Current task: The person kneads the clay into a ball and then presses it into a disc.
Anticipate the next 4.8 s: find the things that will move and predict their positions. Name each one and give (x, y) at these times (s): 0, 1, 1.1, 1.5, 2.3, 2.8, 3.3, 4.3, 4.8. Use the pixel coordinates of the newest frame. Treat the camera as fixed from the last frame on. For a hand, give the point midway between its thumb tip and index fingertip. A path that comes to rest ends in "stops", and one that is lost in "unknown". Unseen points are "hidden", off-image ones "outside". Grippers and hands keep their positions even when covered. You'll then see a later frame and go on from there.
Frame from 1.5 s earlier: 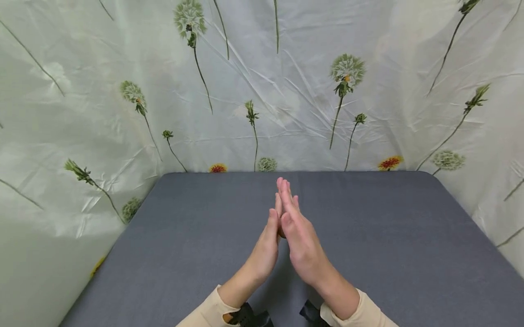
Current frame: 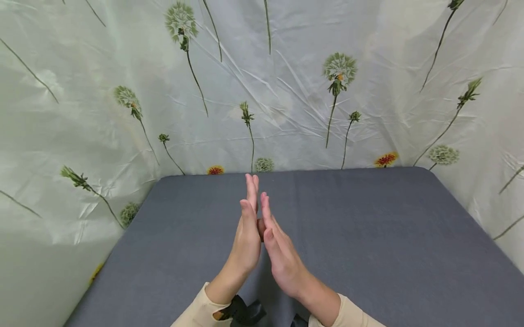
brown clay: (261, 229) (257, 226) (258, 225) hidden hidden (267, 228) (263, 227) (254, 226) (278, 227)
left hand: (244, 186) (242, 183) (243, 183) (266, 194) (256, 188) (255, 191) (259, 190) (240, 180) (264, 194)
right hand: (262, 210) (261, 211) (261, 211) (274, 196) (259, 212) (268, 204) (263, 211) (257, 214) (273, 198)

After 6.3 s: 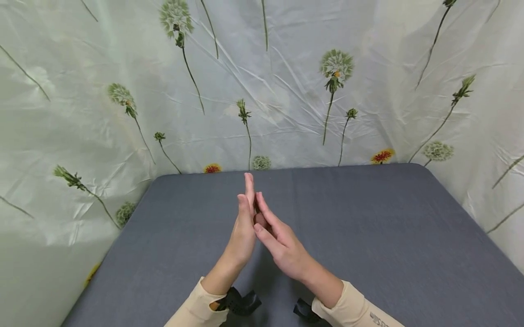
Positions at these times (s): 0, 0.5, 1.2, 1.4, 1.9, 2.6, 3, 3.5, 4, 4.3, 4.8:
brown clay: (261, 222) (272, 225) (277, 226) (282, 226) hidden hidden (334, 242) (344, 249) hidden hidden hidden
left hand: (242, 182) (256, 192) (265, 196) (264, 193) (262, 196) (261, 216) (253, 214) (248, 215) (249, 211) (248, 214) (248, 210)
right hand: (254, 211) (267, 199) (272, 197) (275, 199) (299, 220) (308, 225) (312, 210) (309, 213) (301, 221) (294, 219) (292, 221)

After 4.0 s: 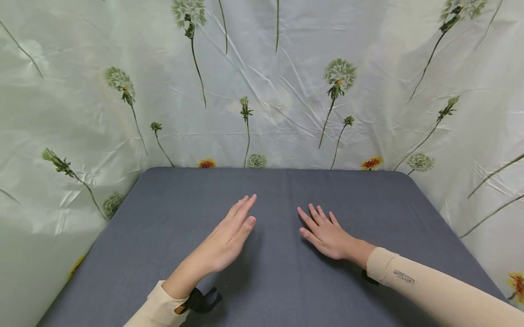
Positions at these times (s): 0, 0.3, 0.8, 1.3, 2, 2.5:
left hand: (253, 208) (250, 212) (248, 207) (251, 197) (250, 198) (256, 211)
right hand: (298, 220) (291, 218) (289, 220) (287, 219) (302, 205) (295, 221)

